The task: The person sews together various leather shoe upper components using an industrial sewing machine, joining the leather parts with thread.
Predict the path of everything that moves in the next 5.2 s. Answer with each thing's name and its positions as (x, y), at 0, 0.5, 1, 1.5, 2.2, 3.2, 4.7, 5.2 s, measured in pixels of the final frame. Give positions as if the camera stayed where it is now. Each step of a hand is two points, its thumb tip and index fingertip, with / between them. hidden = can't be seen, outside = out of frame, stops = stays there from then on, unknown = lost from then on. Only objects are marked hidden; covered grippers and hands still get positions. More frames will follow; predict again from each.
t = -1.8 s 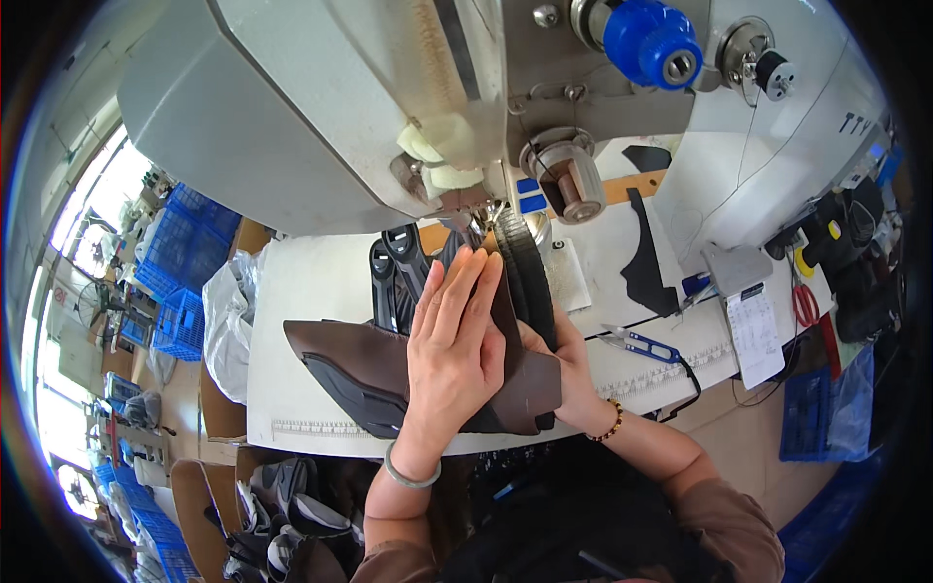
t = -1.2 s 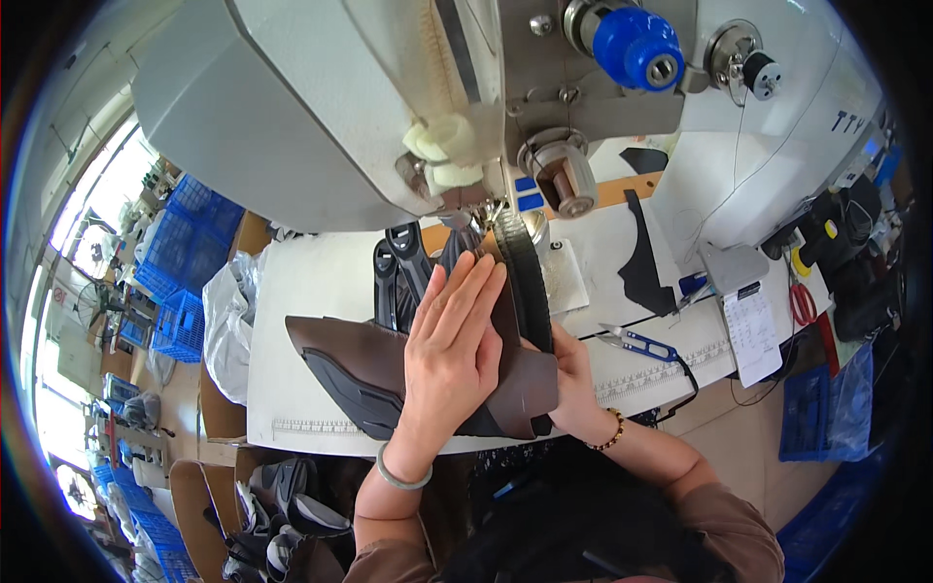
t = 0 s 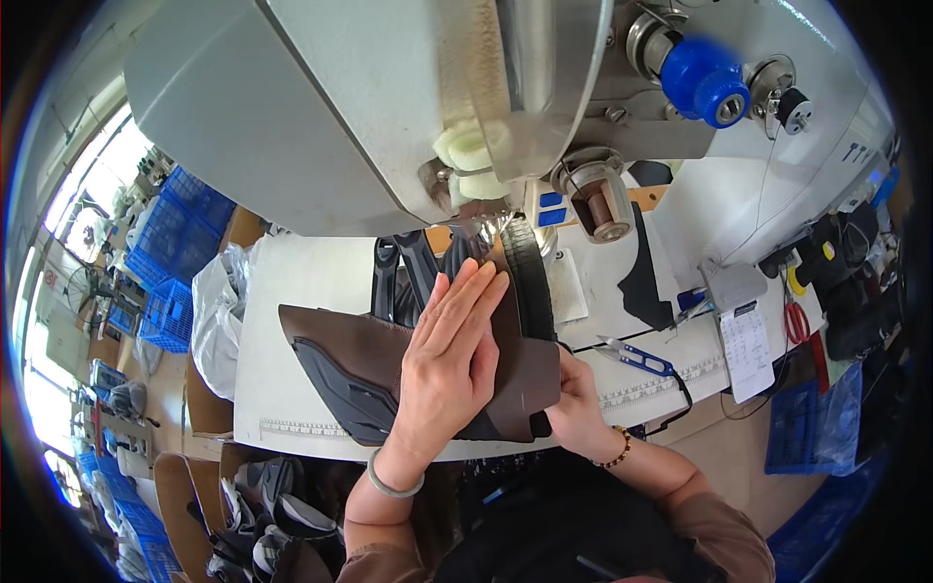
brown and black leather boot upper: (397, 351) (410, 349) (411, 350) (415, 345) (415, 344) (413, 333) (416, 320) (412, 310)
left hand: (476, 325)/(499, 281) (547, 401)/(509, 292) (531, 388)/(507, 297) (540, 386)/(510, 301) (541, 385)/(509, 300) (530, 363)/(522, 297) (525, 335)/(522, 290) (524, 310)/(522, 265)
right hand: (520, 388)/(509, 347) (529, 364)/(512, 329) (527, 356)/(511, 337) (528, 367)/(511, 338) (529, 370)/(511, 339) (526, 345)/(513, 327) (521, 346)/(510, 320) (520, 339)/(508, 304)

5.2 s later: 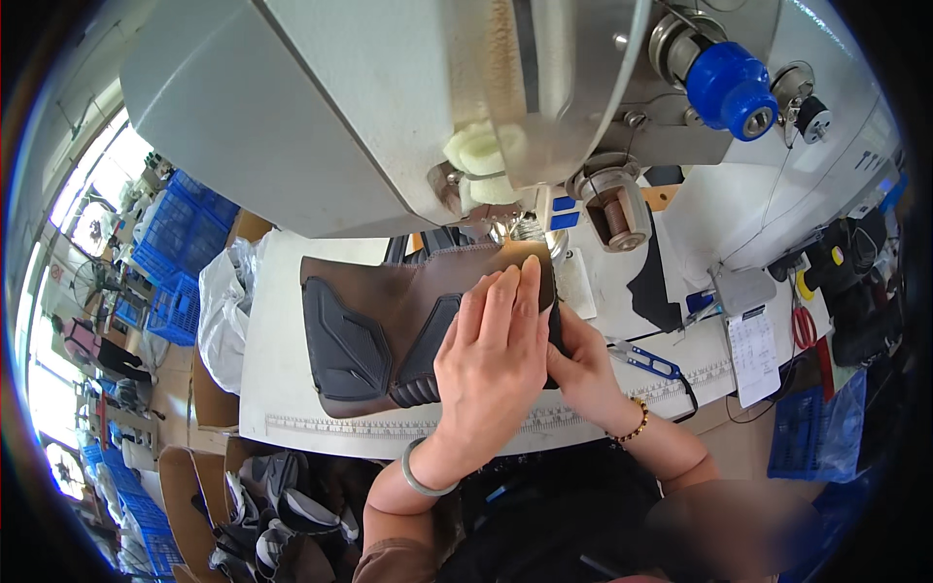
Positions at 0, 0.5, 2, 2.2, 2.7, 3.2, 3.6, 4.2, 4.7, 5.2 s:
brown and black leather boot upper: (420, 309) (414, 298) (413, 255) (415, 252) (416, 247) (422, 254) (424, 249) (408, 251) (398, 280) (392, 276)
left hand: (533, 312)/(533, 266) (529, 319)/(526, 262) (465, 290)/(496, 260) (463, 284)/(493, 257) (488, 277)/(490, 259) (488, 276)/(498, 268) (479, 269)/(492, 259) (437, 284)/(462, 242) (451, 313)/(469, 258) (467, 306)/(467, 252)
right hand: (529, 341)/(517, 304) (509, 363)/(506, 301) (579, 239)/(554, 241) (582, 239)/(554, 242) (577, 252)/(539, 253) (583, 255)/(542, 247) (579, 249)/(548, 241) (561, 225)/(549, 210) (546, 222)/(539, 217) (540, 219)/(529, 210)

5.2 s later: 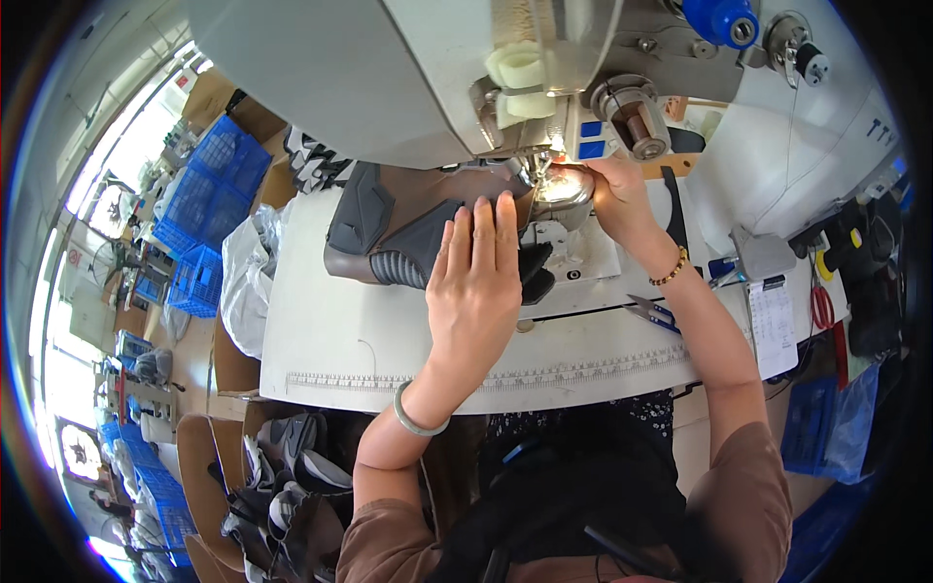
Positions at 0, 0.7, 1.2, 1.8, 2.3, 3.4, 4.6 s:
brown and black leather boot upper: (423, 223) (429, 279) (423, 283) (430, 275) (433, 249) (467, 255) (491, 314)
left hand: (496, 253)/(499, 198) (543, 273)/(514, 228) (539, 261)/(512, 216) (537, 252)/(541, 227) (529, 241)/(535, 221) (497, 328)/(476, 221) (539, 220)/(513, 155)
right hand: (569, 174)/(558, 164) (561, 344)/(548, 318) (543, 256)/(530, 259) (543, 303)/(541, 284) (529, 303)/(528, 277) (530, 287)/(528, 265) (590, 226)/(573, 214)

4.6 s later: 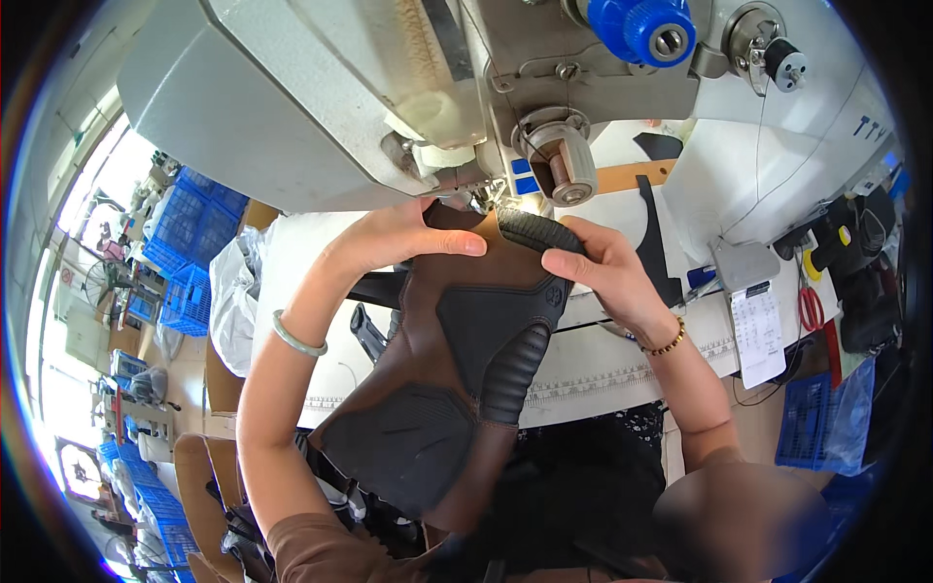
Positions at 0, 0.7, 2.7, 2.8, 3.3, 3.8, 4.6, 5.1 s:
brown and black leather boot upper: (452, 343) (449, 329) (420, 262) (416, 264) (405, 253) (404, 258) stops
left hand: (492, 249)/(473, 178) (483, 243)/(475, 218) (277, 303)/(299, 274) (311, 321)/(306, 307) (489, 299)/(482, 254) (498, 292)/(490, 256) (461, 286)/(472, 264) (465, 292)/(471, 257)
right hand: (547, 250)/(533, 237) (546, 241)/(580, 229) (529, 297)/(521, 282) (523, 288)/(513, 273) (516, 281)/(500, 261) (521, 280)/(506, 264) (521, 268)/(519, 287) (517, 271)/(510, 273)

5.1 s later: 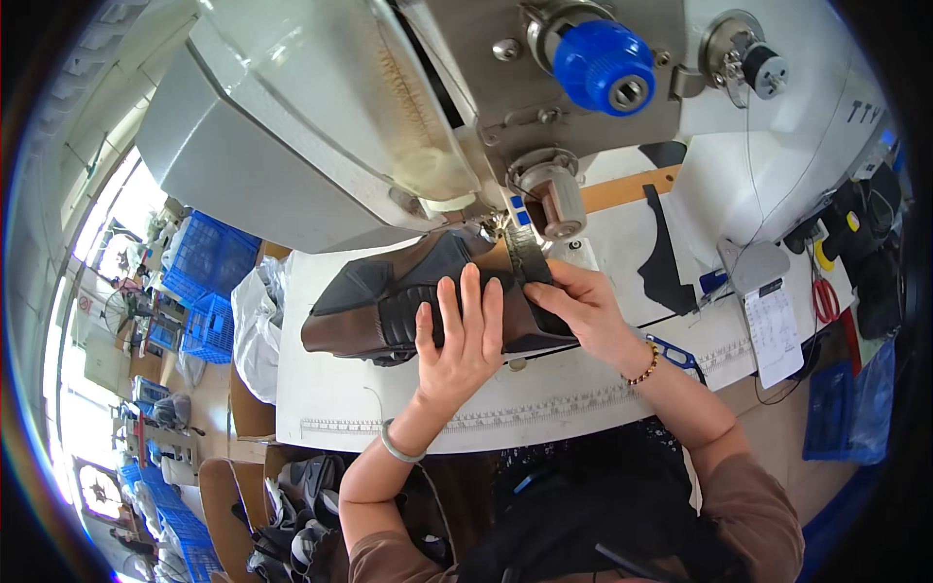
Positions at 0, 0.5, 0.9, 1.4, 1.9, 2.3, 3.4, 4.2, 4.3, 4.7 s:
left hand: (482, 315)/(485, 282) (482, 311)/(488, 276) (492, 317)/(496, 277) (486, 317)/(504, 278) (490, 291)/(500, 259) (496, 297)/(508, 269) (478, 295)/(486, 272) (481, 293)/(490, 266) (479, 288)/(485, 265) (476, 295)/(486, 255)
right hand: (530, 292)/(523, 295) (533, 287)/(520, 287) (537, 307)/(515, 284) (545, 314)/(525, 303) (543, 300)/(528, 295) (548, 292)/(530, 289) (540, 285)/(519, 285) (548, 276)/(537, 282) (551, 277)/(540, 291) (562, 259)/(541, 286)

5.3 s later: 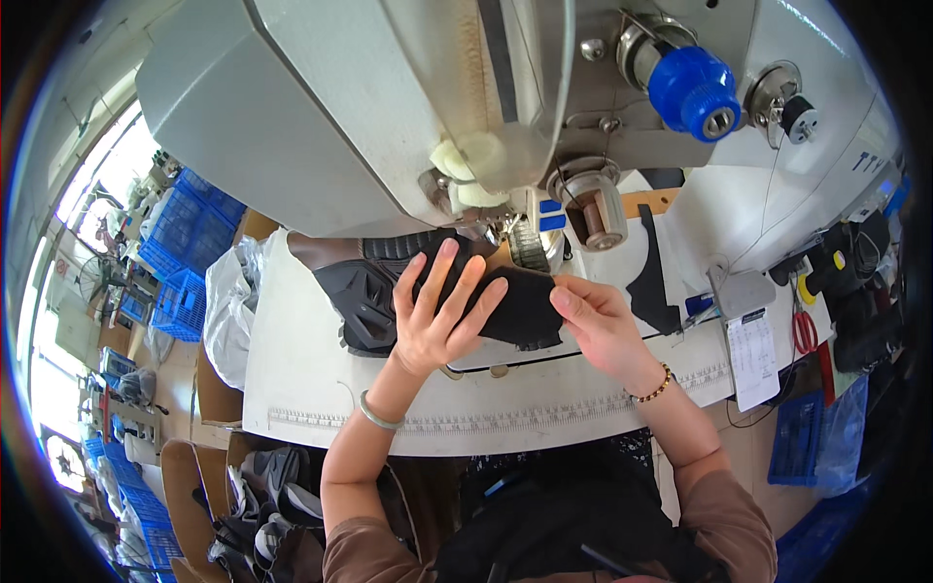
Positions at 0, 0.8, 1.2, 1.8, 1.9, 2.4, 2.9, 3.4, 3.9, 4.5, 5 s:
brown and black leather boot upper: (405, 280) (414, 267) (427, 265) (451, 251) (451, 250) (484, 262) (477, 239) (476, 239) (481, 241) (478, 257) (329, 289)
left hand: (492, 317)/(495, 280) (459, 295)/(506, 275) (452, 284)/(502, 267) (486, 290)/(510, 265) (484, 292)/(513, 264) (486, 280)/(500, 271) (474, 269)/(490, 253) (472, 272)/(487, 252) (473, 265)/(487, 248) (477, 256)/(454, 219) (437, 285)/(482, 259)
right hand: (560, 291)/(533, 304) (546, 289)/(522, 291) (551, 265)/(537, 292) (556, 180)/(547, 207) (561, 172)/(547, 199) (576, 176)/(568, 214) (576, 165)/(565, 203) (561, 172)/(557, 205) (571, 180)/(568, 208) (562, 189)/(554, 201) (508, 174)/(501, 191)

